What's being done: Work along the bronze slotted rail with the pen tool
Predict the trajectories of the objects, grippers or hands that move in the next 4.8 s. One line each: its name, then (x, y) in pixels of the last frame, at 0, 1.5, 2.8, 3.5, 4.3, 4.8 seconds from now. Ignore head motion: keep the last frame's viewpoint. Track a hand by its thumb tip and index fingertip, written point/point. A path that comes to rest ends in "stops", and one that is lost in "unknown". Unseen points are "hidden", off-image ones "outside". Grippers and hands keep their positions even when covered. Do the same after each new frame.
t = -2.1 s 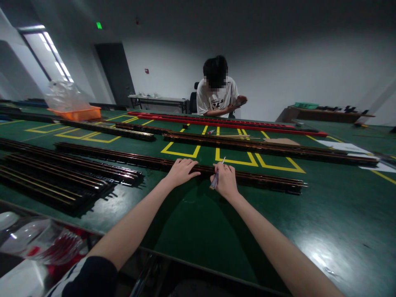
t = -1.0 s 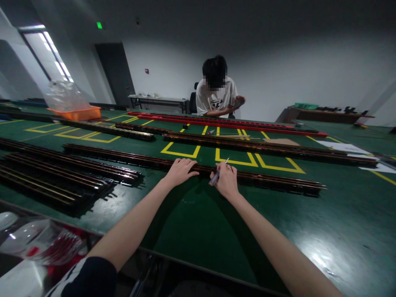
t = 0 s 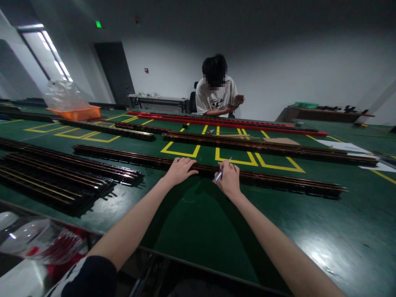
bronze slotted rail: (205, 170) (217, 172) (233, 175) (243, 176) (251, 178) (252, 177)

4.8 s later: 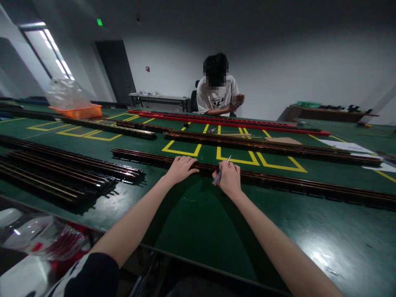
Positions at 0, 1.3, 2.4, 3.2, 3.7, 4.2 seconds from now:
bronze slotted rail: (253, 177) (259, 177) (266, 179) (273, 181) (272, 180) (276, 181)

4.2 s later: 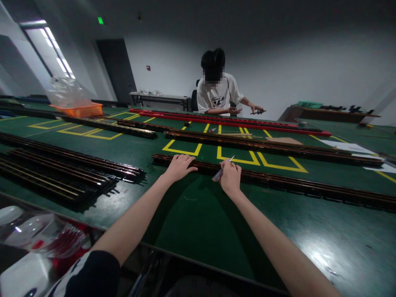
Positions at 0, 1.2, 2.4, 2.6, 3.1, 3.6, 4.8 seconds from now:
bronze slotted rail: (277, 181) (281, 183) (284, 184) (285, 185) (290, 187) (296, 188) (296, 187)
left hand: (197, 167)/(195, 159) (198, 168)/(196, 160) (200, 169)/(198, 161) (200, 170)/(197, 161) (199, 169)/(197, 161) (201, 170)/(200, 162) (196, 157)/(197, 163)
right hand: (224, 173)/(220, 168) (222, 173)/(219, 169) (221, 174)/(218, 168) (215, 173)/(217, 168) (214, 171)/(216, 169) (221, 172)/(215, 169) (211, 172)/(215, 172)

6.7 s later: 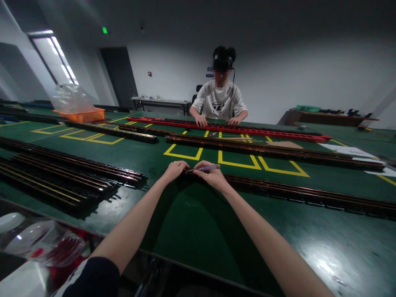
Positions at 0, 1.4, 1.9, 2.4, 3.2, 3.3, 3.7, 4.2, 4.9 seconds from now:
gray pen tool: (209, 167) (210, 167) (212, 165) (217, 166) (224, 165) stops
left hand: (185, 163)/(189, 170) (185, 163)/(189, 170) (186, 162)/(190, 168) (197, 180)/(196, 170) (196, 178)/(197, 171) (196, 178)/(197, 171) (196, 178)/(197, 171) (195, 178)/(196, 171) (190, 173)/(195, 169)
right hand: (194, 172)/(194, 171) (196, 169)/(196, 169) (199, 169)/(198, 170) (204, 169)/(204, 170) (209, 167)/(209, 169) stops

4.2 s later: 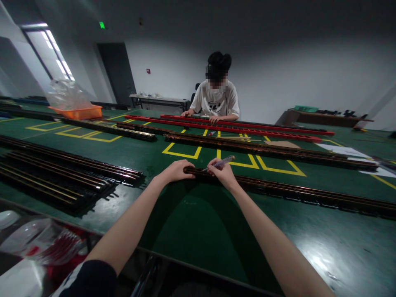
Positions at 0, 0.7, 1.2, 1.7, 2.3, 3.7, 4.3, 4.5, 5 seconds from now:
bronze slotted rail: (292, 191) (293, 191) (291, 191) (289, 190) (289, 190) (286, 189) (281, 187) stops
left hand: (194, 177)/(195, 170) (189, 172)/(193, 168) (188, 169)/(194, 165) (195, 173)/(196, 165) (198, 172)/(195, 166) (192, 169)/(195, 167) (188, 168)/(196, 165) stops
right hand: (207, 167)/(209, 168) (208, 165)/(210, 167) (207, 166)/(209, 168) (210, 166)/(211, 167) (211, 165)/(213, 167) (211, 164)/(212, 166) (211, 164)/(212, 166) (213, 164)/(214, 166) (215, 163)/(215, 166)

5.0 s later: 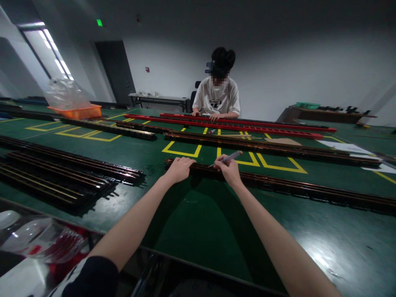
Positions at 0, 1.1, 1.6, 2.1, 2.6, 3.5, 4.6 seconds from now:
left hand: (188, 166)/(196, 163) (199, 170)/(196, 164) (196, 168)/(194, 162) (195, 168)/(197, 163) (191, 166)/(197, 162) (189, 166)/(198, 163) (199, 169)/(197, 164)

